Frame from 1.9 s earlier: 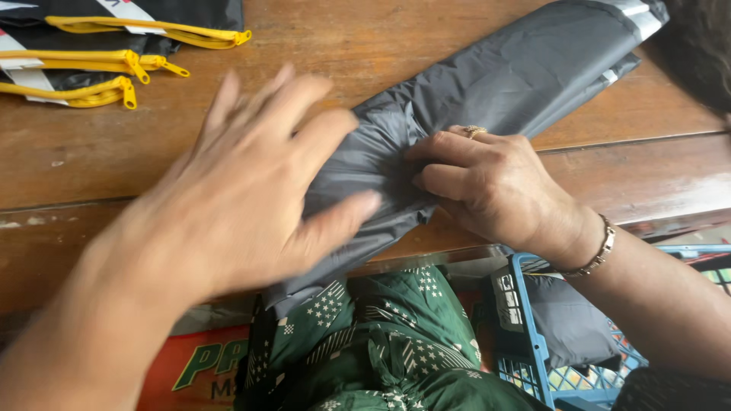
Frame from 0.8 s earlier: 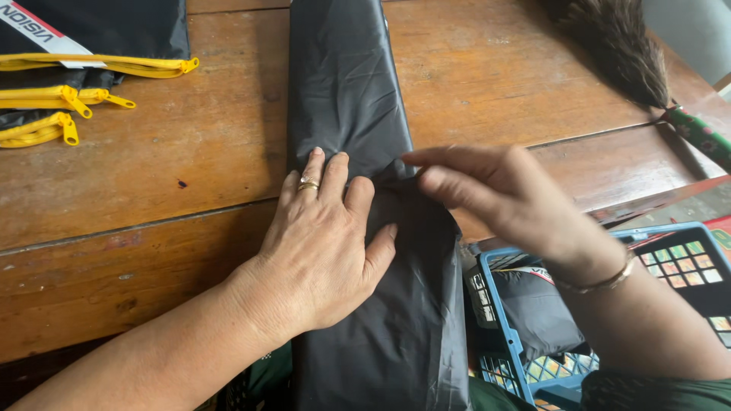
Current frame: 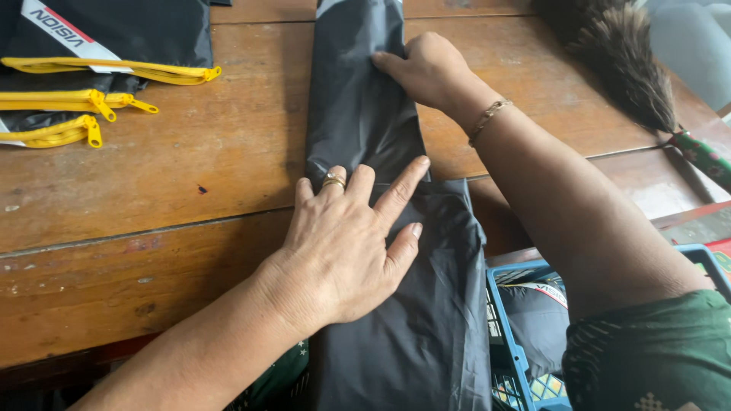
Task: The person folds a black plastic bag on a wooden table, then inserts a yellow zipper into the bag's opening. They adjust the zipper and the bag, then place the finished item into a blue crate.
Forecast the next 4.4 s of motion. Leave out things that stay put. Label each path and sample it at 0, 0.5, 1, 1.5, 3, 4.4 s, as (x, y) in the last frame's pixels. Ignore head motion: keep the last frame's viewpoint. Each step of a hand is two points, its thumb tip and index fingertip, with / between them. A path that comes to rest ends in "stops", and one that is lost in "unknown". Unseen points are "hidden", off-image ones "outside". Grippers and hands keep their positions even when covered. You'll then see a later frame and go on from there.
black plastic bag with silver stripe: (383, 200) (386, 198) (389, 194) (394, 201) (396, 185) (366, 156)
left hand: (420, 235)/(426, 165) (415, 236)/(414, 188) (439, 240)/(402, 209) (418, 220)/(427, 158) (408, 199)/(408, 155) (341, 191)/(304, 172)
right hand: (374, 62)/(418, 85) (386, 74)/(427, 80) (395, 59)/(391, 33) (426, 61)/(420, 31) (491, 111)/(542, 13) (412, 174)/(406, 174)

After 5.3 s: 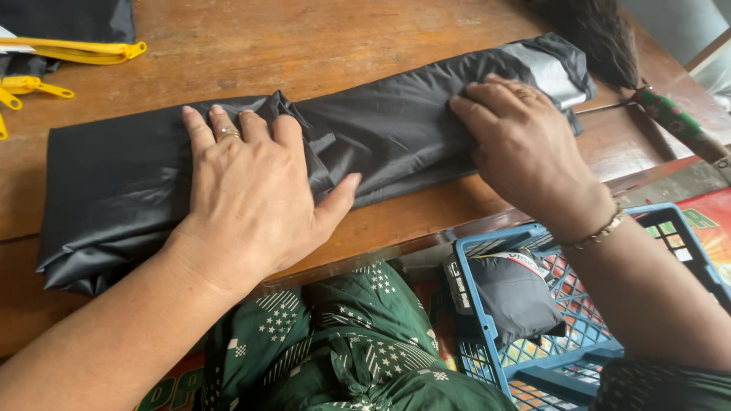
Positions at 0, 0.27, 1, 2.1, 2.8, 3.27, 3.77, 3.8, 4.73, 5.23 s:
black plastic bag with silver stripe: (326, 154) (336, 160) (337, 162) (335, 185) (398, 231) (395, 226) (390, 222) (388, 221) (354, 174) (369, 210)
left hand: (361, 190)/(278, 137) (387, 210)/(315, 131) (349, 225)/(376, 171) (399, 183)/(329, 165) (405, 273)/(405, 197) (396, 266)/(392, 225) (417, 303)/(390, 246) (414, 301)/(389, 245) (251, 45)/(246, 21) (299, 92)/(317, 89)
right hand: (487, 149)/(456, 106) (474, 174)/(476, 167) (542, 191)/(530, 161) (508, 337)/(503, 314) (399, 96)/(391, 65) (281, 114)/(256, 61) (309, 56)/(368, 23) (309, 61)/(365, 40) (277, 1)/outside unknown

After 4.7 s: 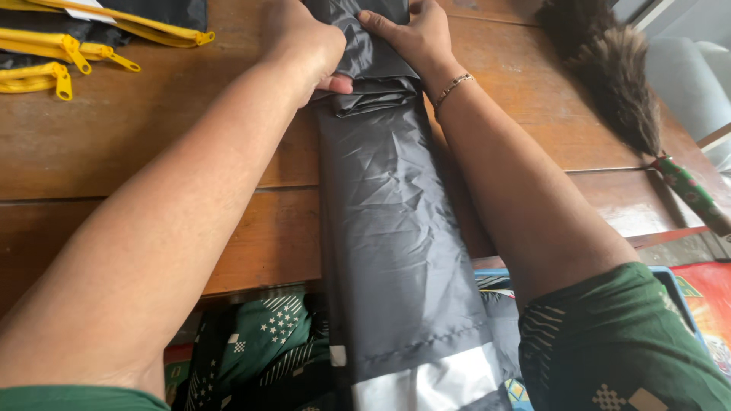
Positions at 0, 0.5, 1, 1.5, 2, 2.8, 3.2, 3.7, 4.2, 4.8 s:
black plastic bag with silver stripe: (388, 188) (400, 226) (406, 262) (404, 261) (466, 169) (384, 130) (390, 121) (384, 120) (377, 115) (370, 109)
left hand: (321, 53)/(317, 30) (353, 104)/(372, 104) (466, 218)/(380, 163) (443, 229)/(375, 102) (370, 140)/(374, 97) (364, 86)/(366, 81) (358, 73)/(345, 72) (340, 48)/(339, 73) (330, 55)/(334, 75) (327, 62)/(345, 72)

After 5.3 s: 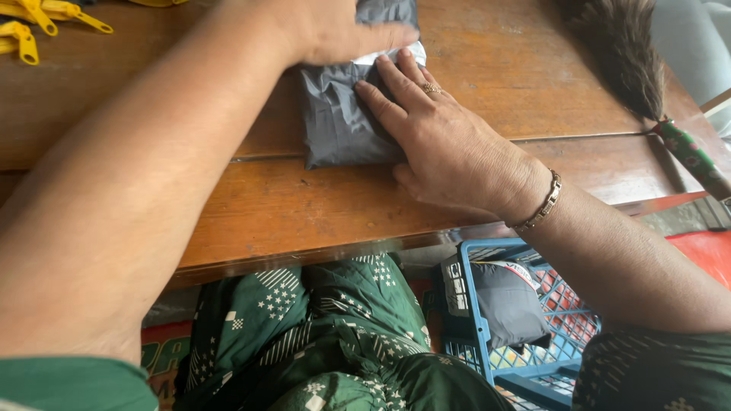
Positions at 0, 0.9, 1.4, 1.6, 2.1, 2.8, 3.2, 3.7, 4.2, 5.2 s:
black plastic bag with silver stripe: (360, 78) (372, 204) (376, 222) (370, 236) (374, 231) (384, 191) (387, 120) (372, 101) (386, 97) (368, 102)
right hand: (412, 176)/(362, 91) (442, 276)/(442, 215) (418, 276)/(388, 222) (427, 290)/(393, 235) (435, 286)/(409, 255) (451, 239)/(444, 195) (434, 132)/(414, 111) (414, 75)/(400, 106) (430, 38)/(402, 86) (369, 64)/(338, 66)

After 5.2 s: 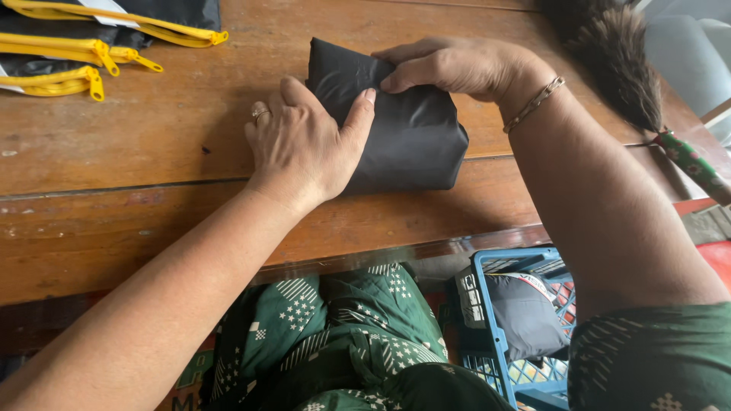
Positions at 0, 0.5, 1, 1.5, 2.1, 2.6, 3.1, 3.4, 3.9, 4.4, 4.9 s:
black plastic bag with silver stripe: (386, 123) (401, 130) (392, 202) (364, 231) (361, 223) (366, 213) (384, 225) (341, 270) (366, 200) (359, 193) (329, 181)
left hand: (373, 99)/(302, 108) (391, 141)/(305, 71) (393, 269)/(363, 145) (375, 342)/(370, 331) (381, 339)/(395, 310) (330, 297)/(342, 243) (341, 298)/(336, 209) (303, 313)/(280, 208) (336, 272)/(302, 165) (324, 261)/(303, 167) (322, 223)/(240, 130)
right hand: (387, 91)/(359, 93) (417, 129)/(394, 125) (425, 193)/(434, 155) (448, 311)/(427, 274) (456, 298)/(420, 256) (433, 296)/(423, 257) (445, 377)/(382, 306) (503, 371)/(540, 252) (456, 268)/(452, 151) (416, 266)/(415, 184) (381, 214)/(431, 183)

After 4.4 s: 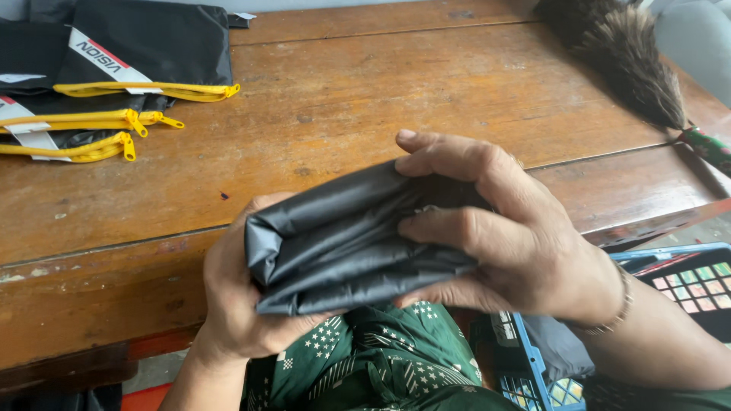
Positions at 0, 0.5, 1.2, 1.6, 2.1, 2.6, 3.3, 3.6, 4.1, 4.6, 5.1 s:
black plastic bag with silver stripe: (360, 242) (328, 237) (343, 220) (337, 216) (341, 218) (360, 205) (362, 171) (380, 157) (417, 170) (413, 169) (381, 123)
left hand: (332, 309)/(309, 217) (323, 280)/(248, 194) (303, 244)/(287, 180) (294, 220)/(267, 206) (291, 211)/(260, 193) (332, 198)/(245, 147) (396, 212)/(277, 162) (411, 169)/(306, 129) (426, 143)/(369, 133) (377, 139)/(339, 129) (159, 91)/(166, 97)
right hand: (416, 313)/(410, 232) (376, 269)/(426, 228) (387, 205)/(425, 205) (391, 205)/(424, 191) (372, 116)/(418, 153) (431, 75)/(400, 122) (437, 18)/(422, 98) (510, 8)/(434, 17) (366, 59)/(399, 104) (351, 75)/(387, 120) (337, 32)/(378, 70)

